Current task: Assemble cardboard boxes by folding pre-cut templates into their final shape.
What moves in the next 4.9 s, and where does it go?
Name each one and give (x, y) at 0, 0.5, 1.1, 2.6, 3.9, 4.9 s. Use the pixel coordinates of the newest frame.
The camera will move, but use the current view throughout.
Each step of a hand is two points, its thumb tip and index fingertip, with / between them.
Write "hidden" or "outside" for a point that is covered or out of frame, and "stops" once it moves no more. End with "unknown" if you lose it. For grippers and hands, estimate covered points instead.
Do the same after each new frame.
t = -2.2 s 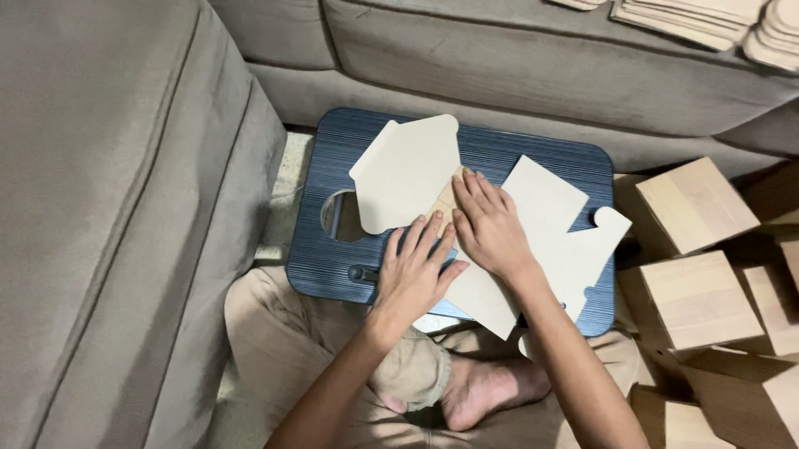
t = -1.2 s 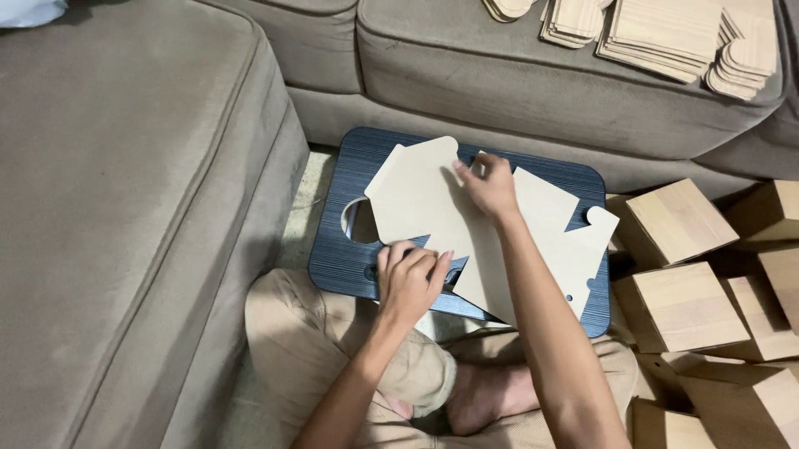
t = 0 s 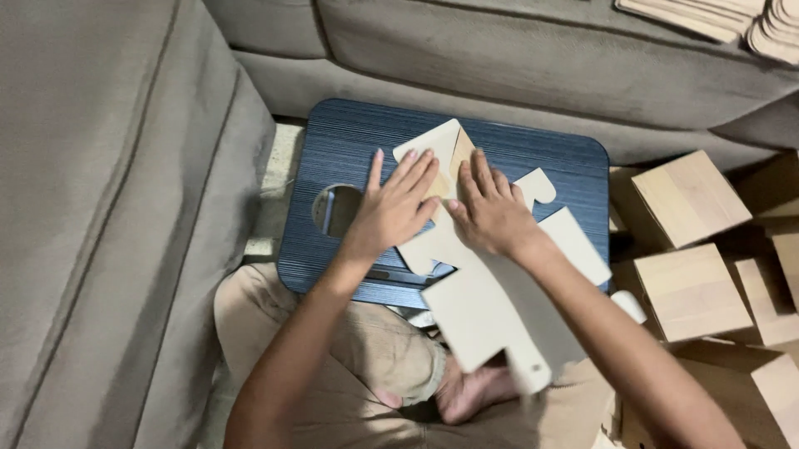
wood-patterned cardboard box template: (499, 274) (496, 281) (495, 276) (490, 277) (464, 274) (442, 280)
left hand: (440, 201)/(437, 165) (446, 211)/(446, 163) (413, 170)/(408, 190) (426, 184)/(422, 154) (450, 320)/(450, 312) (469, 324)/(470, 321)
right hand: (447, 200)/(461, 169) (448, 190)/(463, 153) (504, 175)/(502, 146) (506, 247)/(486, 215) (543, 367)/(540, 362) (494, 329)/(497, 319)

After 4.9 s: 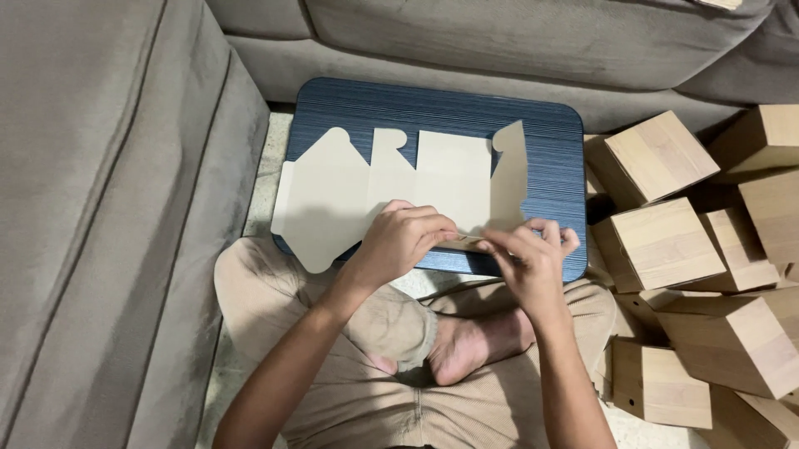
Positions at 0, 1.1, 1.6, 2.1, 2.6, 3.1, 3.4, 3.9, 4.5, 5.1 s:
wood-patterned cardboard box template: (431, 200) (461, 278) (449, 251) (452, 252) (454, 267) (449, 272) (451, 272) (442, 266) (486, 215) (465, 234)
left hand: (456, 233)/(458, 234) (446, 299)/(448, 269) (446, 308)/(445, 301) (453, 301)/(454, 299) (463, 308)/(461, 300) (453, 309)/(440, 276) (459, 301)/(439, 254) (468, 347)/(476, 305) (454, 266)/(460, 269) (430, 284)/(429, 269)
right hand: (481, 244)/(483, 233) (527, 336)/(510, 302) (554, 316)/(530, 288) (518, 327)/(506, 340) (519, 318)/(504, 345) (510, 318)/(498, 352) (504, 320)/(494, 355) (489, 310)/(470, 341) (506, 292)/(529, 272) (516, 278)/(524, 272)

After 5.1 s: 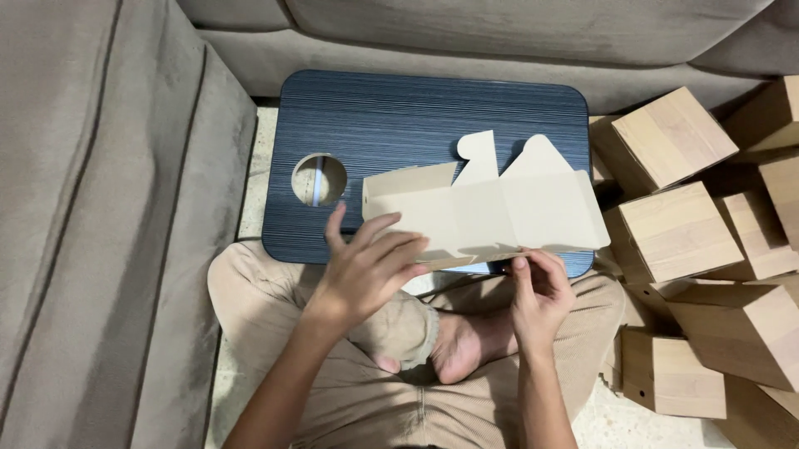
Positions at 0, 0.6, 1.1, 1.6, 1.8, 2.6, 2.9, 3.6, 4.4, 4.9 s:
wood-patterned cardboard box template: (462, 215) (467, 213) (460, 218) (476, 272) (486, 261) (470, 246) (464, 250) (491, 204) (457, 185) (450, 186)
left hand: (426, 267)/(425, 252) (445, 267)/(447, 260) (449, 275)/(449, 254) (455, 262)/(435, 299) (465, 280)/(466, 281) (452, 311)/(461, 286) (459, 315)/(459, 271) (445, 298)/(478, 279) (377, 154)/(353, 115) (415, 159)/(428, 123)
right hand: (517, 257)/(526, 251) (476, 264)/(479, 259) (474, 286)/(457, 263) (441, 365)/(460, 321) (453, 363)/(492, 313) (523, 313)/(521, 330) (515, 319)/(514, 342) (401, 366)/(407, 383) (567, 177)/(605, 139) (537, 152)/(521, 129)

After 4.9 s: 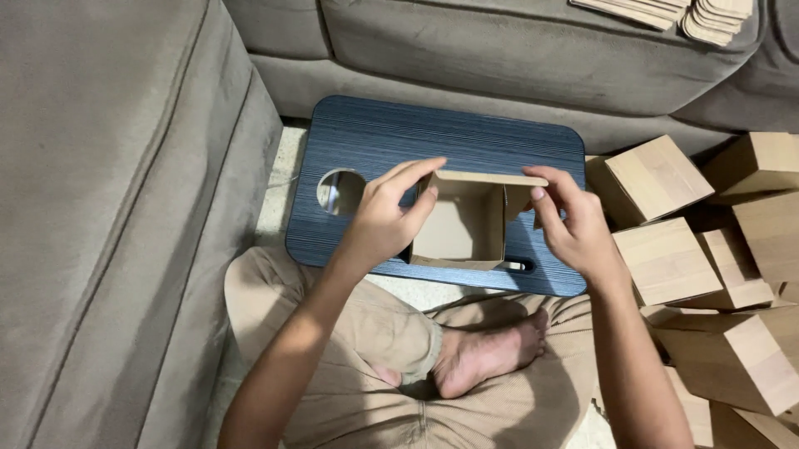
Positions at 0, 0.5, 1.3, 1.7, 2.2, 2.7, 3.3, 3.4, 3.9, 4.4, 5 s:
wood-patterned cardboard box template: (462, 216) (465, 213) (469, 210) (471, 211) (468, 208) (460, 204) (457, 211) (455, 214) (772, 210) (796, 178) (766, 176)
left hand: (432, 190)/(446, 160) (427, 203)/(441, 174) (431, 202)/(439, 175) (430, 208)/(439, 181) (424, 231)/(438, 205) (430, 242)/(441, 223) (433, 262)/(430, 215) (433, 260)/(424, 204) (432, 270)/(421, 228) (432, 268)/(424, 233) (434, 270)/(426, 237)
right hand: (538, 191)/(525, 171) (532, 205)/(520, 181) (526, 208)/(513, 186) (526, 209)/(515, 188) (526, 219)/(511, 202) (504, 236)/(497, 220) (477, 259)/(494, 218) (467, 259)/(489, 212) (722, 265)/(796, 261) (793, 230)/outside (719, 227)/outside

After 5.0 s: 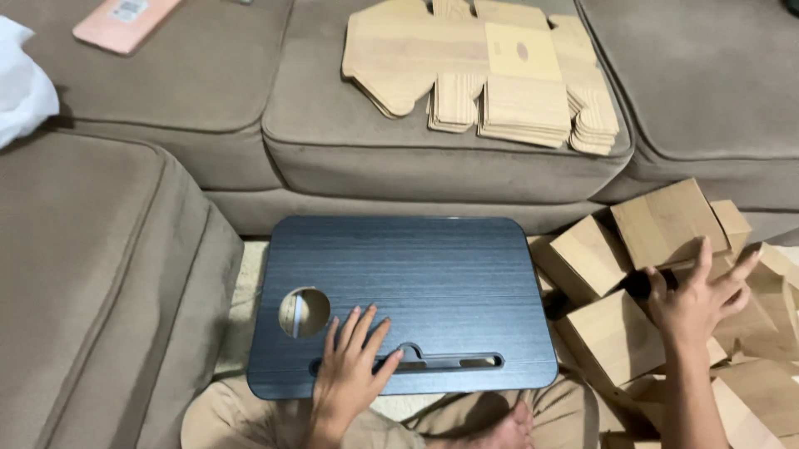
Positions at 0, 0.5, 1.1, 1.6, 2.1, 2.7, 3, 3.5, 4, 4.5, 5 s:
wood-patterned cardboard box template: (668, 224) (670, 231) (667, 240) (659, 253) (652, 228) stops
wood-patterned cardboard box template: (487, 52) (487, 52) (487, 52) (487, 52) (493, 57) (488, 64) (483, 57) (434, 258) (402, 304) (410, 337) (413, 270)
left hand: (400, 354)/(388, 321) (405, 357)/(391, 326) (405, 353)/(392, 322) (405, 354)/(392, 322) (401, 358)/(390, 323) (402, 359)/(392, 326) (403, 357)/(392, 323) (311, 337)/(287, 294) (326, 345)/(303, 308) (302, 372)/(324, 360) (395, 258)/(373, 227)
right hand: (647, 272)/(712, 235) (623, 263)/(634, 237) (589, 262)/(628, 235) (647, 244)/(648, 260) (528, 141)/(528, 104) (561, 121)/(543, 103) (564, 97)/(546, 95) (470, 349)/(461, 341) (480, 376)/(485, 339) (572, 394)/(553, 385) (507, 213)/(512, 204)

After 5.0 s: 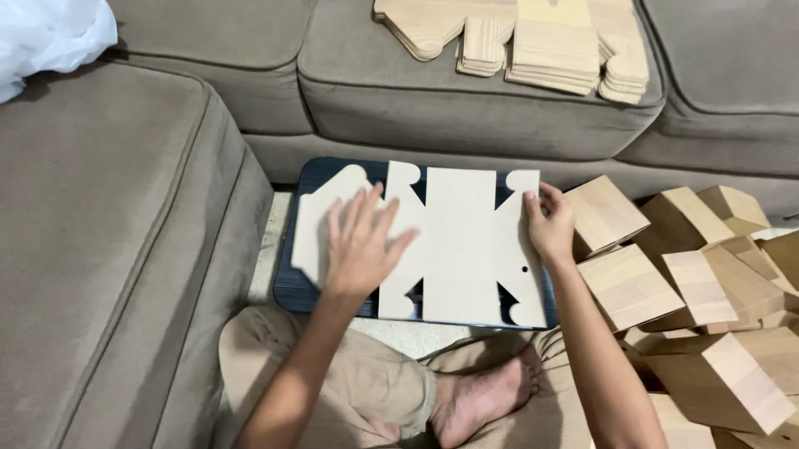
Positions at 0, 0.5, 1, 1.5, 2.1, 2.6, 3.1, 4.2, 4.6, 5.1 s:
wood-patterned cardboard box template: (431, 243) (430, 237) (433, 236) (429, 235) (417, 234) (417, 232) (424, 230) (425, 231) (414, 232) (413, 234)
left hand: (414, 229)/(395, 197) (411, 260)/(387, 221) (428, 242)/(407, 204) (429, 237)/(405, 202) (428, 237)/(404, 204) (428, 237)/(404, 203) (428, 238)/(413, 214) (467, 266)/(474, 240) (432, 253)/(428, 230) (437, 254)/(429, 229)
right hand: (530, 192)/(537, 183) (498, 256)/(513, 234) (495, 222)/(511, 203) (551, 208)/(544, 210) (474, 223)/(469, 198) (462, 225)/(468, 199) (514, 237)/(527, 185) (527, 213)/(521, 188) (453, 236)/(454, 210) (454, 232)/(490, 212)

